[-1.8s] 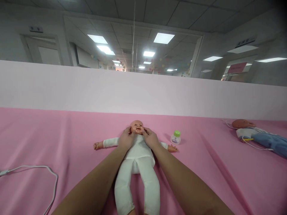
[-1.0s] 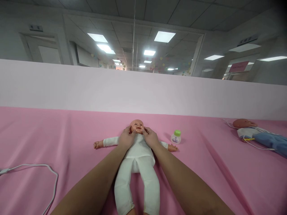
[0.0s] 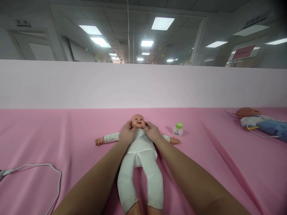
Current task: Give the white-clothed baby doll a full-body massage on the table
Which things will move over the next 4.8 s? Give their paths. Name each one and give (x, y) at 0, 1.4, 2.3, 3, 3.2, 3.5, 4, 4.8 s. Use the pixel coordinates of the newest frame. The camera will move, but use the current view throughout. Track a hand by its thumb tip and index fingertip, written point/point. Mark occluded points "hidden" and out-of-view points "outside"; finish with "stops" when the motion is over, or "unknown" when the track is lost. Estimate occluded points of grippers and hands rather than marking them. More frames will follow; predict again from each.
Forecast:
left hand: (135, 126)/(131, 122) (132, 126)/(129, 122) (135, 126)/(130, 123) (136, 126)/(131, 123) (133, 125)/(131, 122) (136, 125)/(132, 122) (129, 124)/(129, 122) (101, 142)/(100, 143)
right hand: (143, 125)/(143, 122) (142, 124)/(141, 122) (140, 127)/(142, 123) (139, 128)/(142, 123) (143, 125)/(142, 123) (140, 127)/(143, 122) (148, 124)/(146, 124) (174, 146)/(172, 143)

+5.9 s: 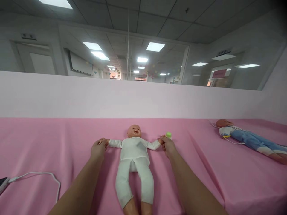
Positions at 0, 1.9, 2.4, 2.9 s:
right hand: (160, 138)/(161, 139) (158, 142)/(158, 144) (158, 141)/(160, 143) (158, 144)/(159, 143)

